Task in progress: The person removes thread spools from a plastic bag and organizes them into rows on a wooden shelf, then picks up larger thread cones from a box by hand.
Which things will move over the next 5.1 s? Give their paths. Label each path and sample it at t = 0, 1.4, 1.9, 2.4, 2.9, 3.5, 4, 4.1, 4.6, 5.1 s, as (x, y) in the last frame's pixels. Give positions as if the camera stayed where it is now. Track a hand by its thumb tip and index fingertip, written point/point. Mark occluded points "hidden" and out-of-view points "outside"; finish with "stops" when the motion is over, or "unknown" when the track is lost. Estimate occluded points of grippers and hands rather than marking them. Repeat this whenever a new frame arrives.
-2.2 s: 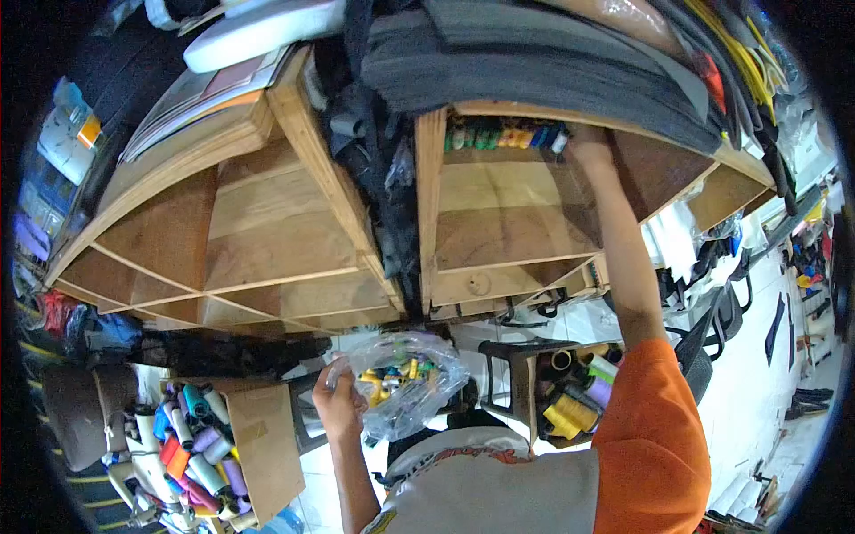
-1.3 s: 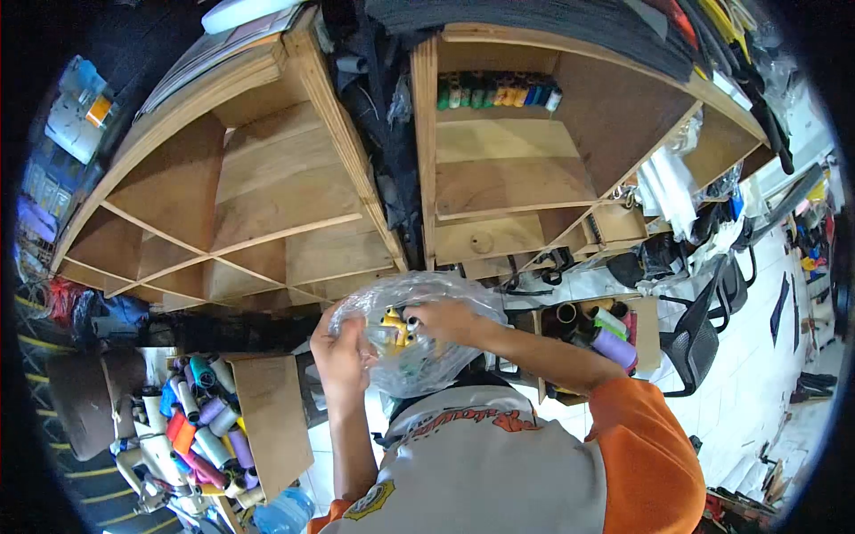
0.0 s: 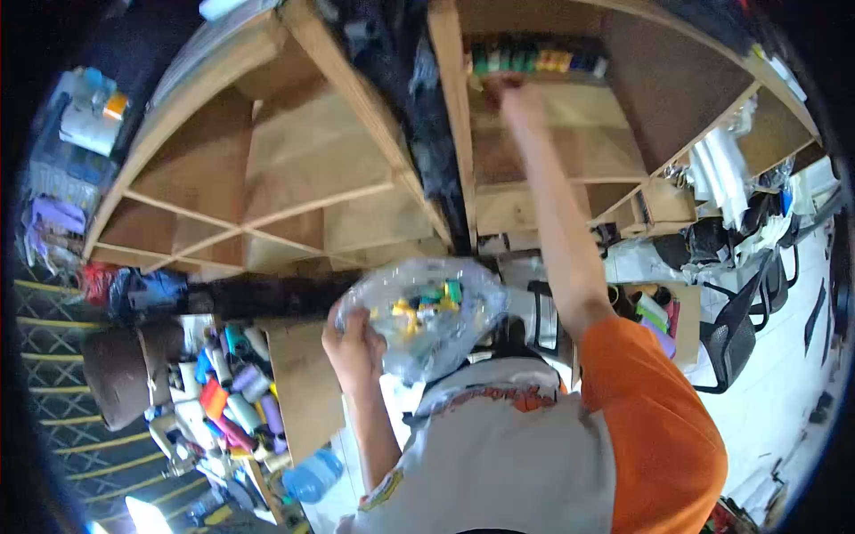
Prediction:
clear plastic bag of thread spools: (422, 315) (429, 312) (424, 309) (422, 312) (444, 320) (468, 345) (440, 350) (440, 344) (451, 334) (446, 331)
off-white thread spool: (476, 83) hidden hidden (461, 72) stops
green thread spool: hidden hidden hidden hidden hidden hidden (441, 331) (440, 341) (517, 103) (487, 69)
left hand: (360, 310)/(359, 299) (365, 309)/(365, 296) (357, 311)/(357, 303) (361, 311)/(359, 301) (384, 299)/(383, 282) (421, 318)/(422, 293) (379, 325)/(374, 302) (378, 324)/(374, 301) (387, 321)/(385, 303) (380, 327)/(377, 311)
right hand: (501, 84)/(494, 85) (488, 73)/(498, 65) (468, 69)/(476, 62) (482, 83)/(488, 70) (495, 276)/(479, 280) (453, 301)/(452, 284) (440, 344)/(435, 324) (446, 360)/(439, 339) (521, 100)/(527, 93) (487, 66)/(497, 58)

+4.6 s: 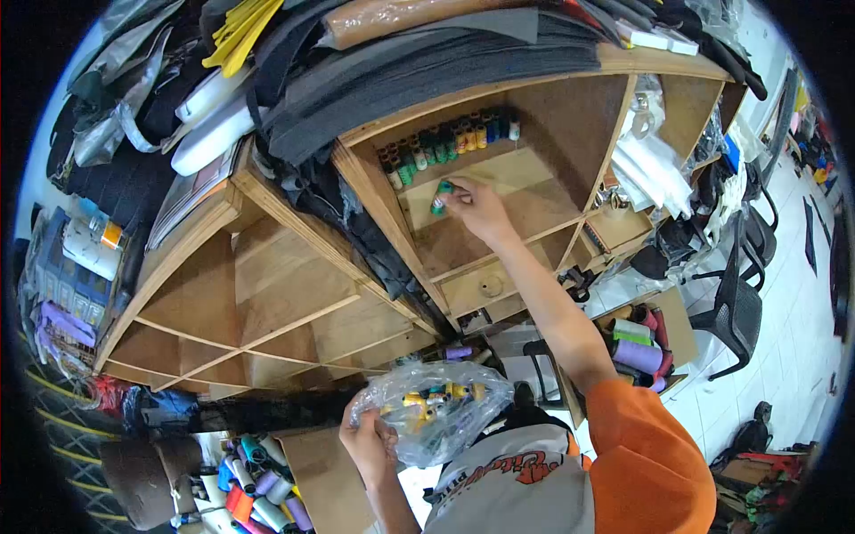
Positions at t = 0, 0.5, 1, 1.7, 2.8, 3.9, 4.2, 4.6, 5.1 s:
green thread spool: (441, 198) (417, 169) (415, 170) hidden (416, 170) stops
pale gray-green thread spool: hidden hidden hidden hidden (426, 400) (427, 163) stops
right hand: (440, 195)/(447, 185) (415, 167)/(423, 156) (413, 169)/(426, 162) (419, 416)/(411, 405) (435, 402)/(422, 400) (429, 164)/(432, 164) (430, 169)/(432, 169) (429, 167)/(431, 166) (435, 174)/(440, 169)

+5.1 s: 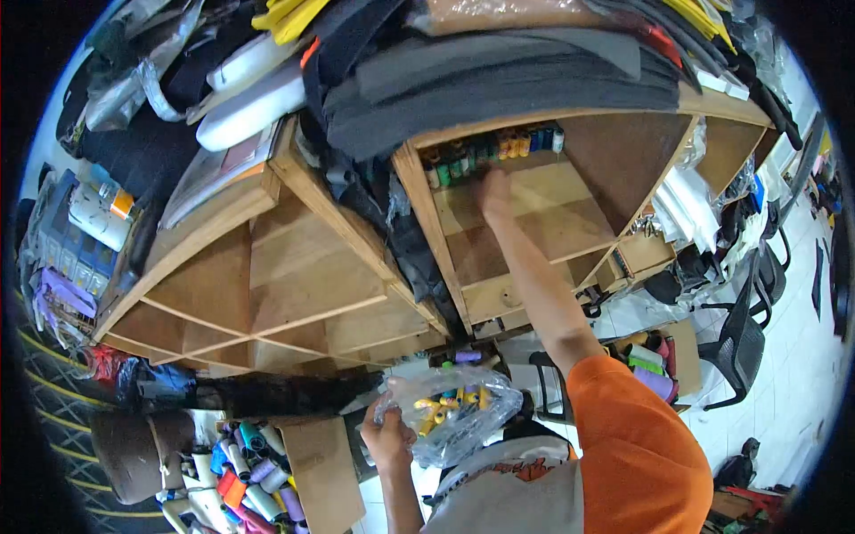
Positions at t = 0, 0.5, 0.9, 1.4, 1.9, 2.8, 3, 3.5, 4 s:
clear plastic bag of thread spools: (446, 411) (438, 415) (445, 438) (435, 439) (438, 419) (425, 411) (427, 409) (435, 410) (445, 427)
light yellow thread spool: hidden hidden hidden (430, 429) (497, 226) (474, 162) stops
left hand: (396, 407)/(392, 395) (390, 410)/(386, 392) (404, 426)/(398, 406) (385, 434)/(379, 414) (378, 414)/(374, 399) (369, 416)/(364, 402) (371, 413)/(366, 400) (379, 408)/(375, 392) (403, 420)/(397, 401)
right hand: (474, 177)/(479, 172) (438, 415)/(428, 405) (439, 412)/(433, 399) (435, 437)/(424, 425) (499, 232)/(497, 216) (480, 160)/(478, 162) (480, 167)/(484, 163) (487, 319)/(471, 324) (420, 407)/(415, 399)

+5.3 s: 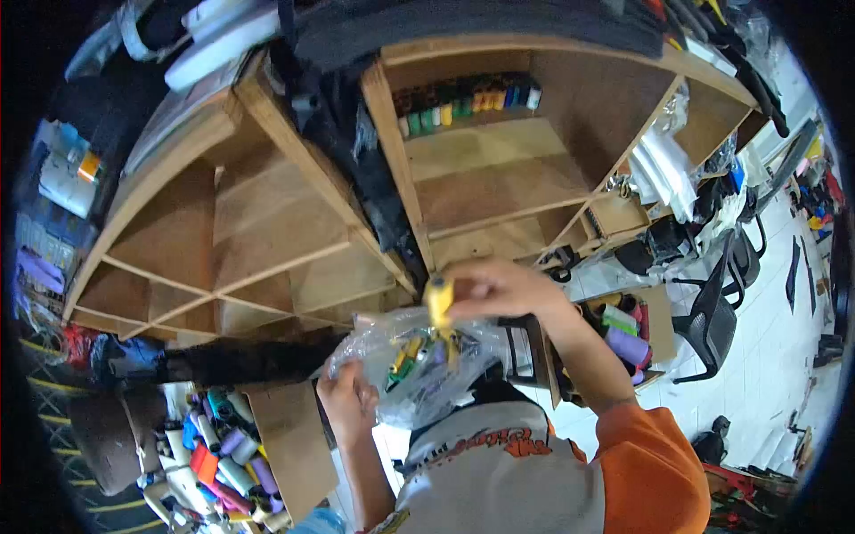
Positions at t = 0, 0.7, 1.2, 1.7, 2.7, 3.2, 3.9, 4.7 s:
clear plastic bag of thread spools: (417, 364) (409, 366) (407, 355) (402, 361) (410, 404) (403, 374) (409, 368) (400, 365)
yellow thread spool: (438, 303) (463, 107) (459, 110) stops
white thread spool: hidden hidden hidden hidden hidden (430, 372) (476, 110) (472, 113)
left hand: (352, 360)/(353, 362) (353, 368)/(349, 360) (354, 359)/(349, 348) (356, 359)/(353, 342) (358, 391)/(354, 371) (348, 364)/(346, 347) (348, 366)/(343, 351) (344, 365)/(339, 351)
right hand: (453, 320)/(437, 297) (463, 118)/(473, 111) (462, 117)/(471, 112) (449, 328)/(432, 332) (441, 401)/(425, 396) (446, 372)/(420, 354) (473, 116)/(483, 109) (478, 126)/(489, 120)

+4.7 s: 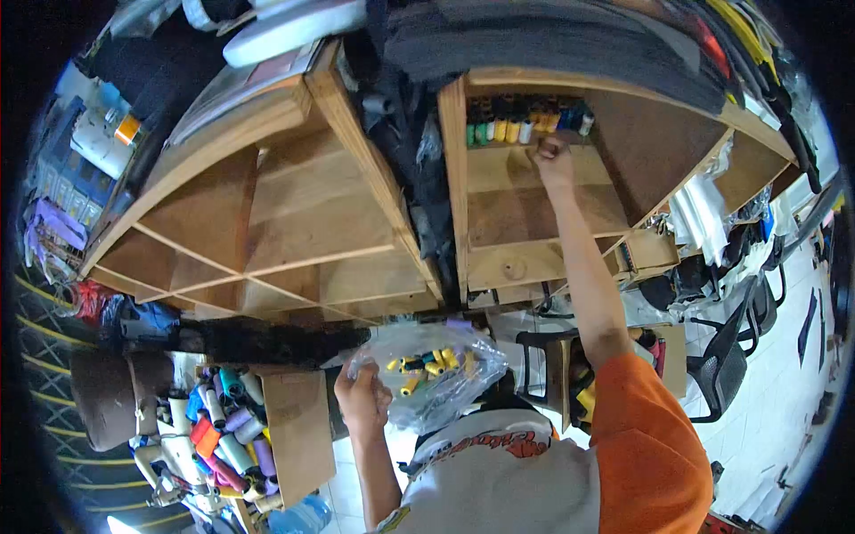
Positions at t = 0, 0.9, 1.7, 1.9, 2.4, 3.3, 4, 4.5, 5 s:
clear plastic bag of thread spools: (427, 372) (436, 393) (436, 373) (442, 367) (436, 366) (433, 364) (443, 392) (442, 379) (442, 367)
gray-blue thread spool: hidden hidden (468, 368) (534, 230) (540, 130) stops
dark teal thread spool: hidden hidden hidden hidden hidden hidden hidden (450, 382) (570, 122)
left hand: (372, 365)/(369, 352) (391, 385)/(391, 364) (382, 356)/(384, 349) (383, 355)/(382, 343) (372, 355)/(371, 355) (375, 356)/(376, 349) (398, 375)/(397, 354) (386, 363)/(387, 345) (386, 352)/(386, 345)
right hand: (530, 146)/(540, 141) (418, 361)/(417, 347) (477, 378)/(459, 354) (537, 238)/(535, 216) (539, 122)/(542, 125) (569, 149)/(562, 143) (408, 363)/(402, 348) (456, 392)/(444, 370) (563, 131)/(574, 122)

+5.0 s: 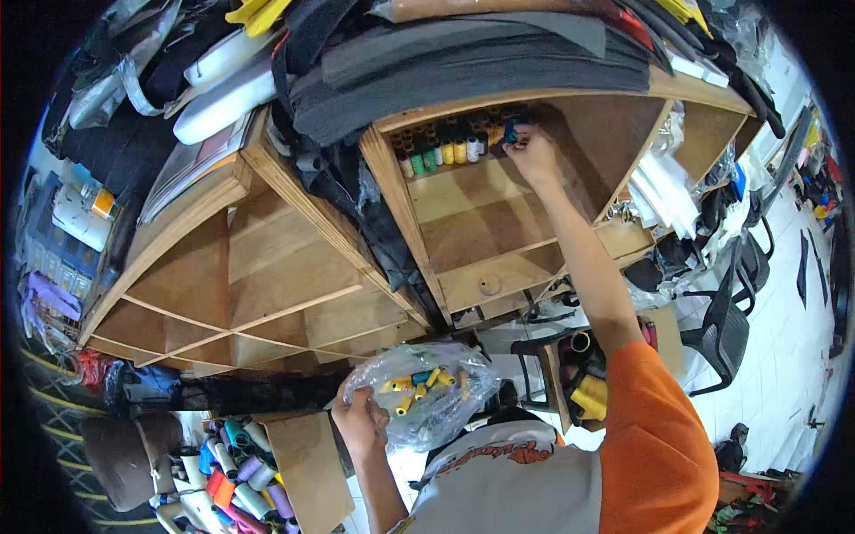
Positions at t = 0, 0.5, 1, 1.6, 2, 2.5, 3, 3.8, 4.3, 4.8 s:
clear plastic bag of thread spools: (422, 392) (414, 391) (418, 391) (430, 399) (433, 410) (423, 393) (425, 381) (415, 380) (429, 390) (438, 417)
dark teal thread spool: (512, 132) (496, 142) stops
turquoise thread spool: hidden hidden hidden hidden hidden (468, 354) (510, 139) (503, 143) stops
left hand: (366, 387)/(366, 379) (357, 394)/(356, 392) (361, 392)/(361, 388) (375, 392)/(374, 376) (384, 403)/(380, 382) (364, 384)/(364, 371) (366, 379)/(366, 374) (358, 380)/(356, 369) (380, 386)/(376, 369) (394, 409)/(392, 388)
right hand: (507, 143)/(516, 131) (492, 143)/(502, 134) (497, 143)/(502, 139) (428, 392)/(418, 385) (417, 385)/(413, 373) (478, 354)/(462, 331) (514, 136)/(521, 132) (513, 147)/(514, 143) (429, 391)/(416, 388) (407, 395)/(400, 385)

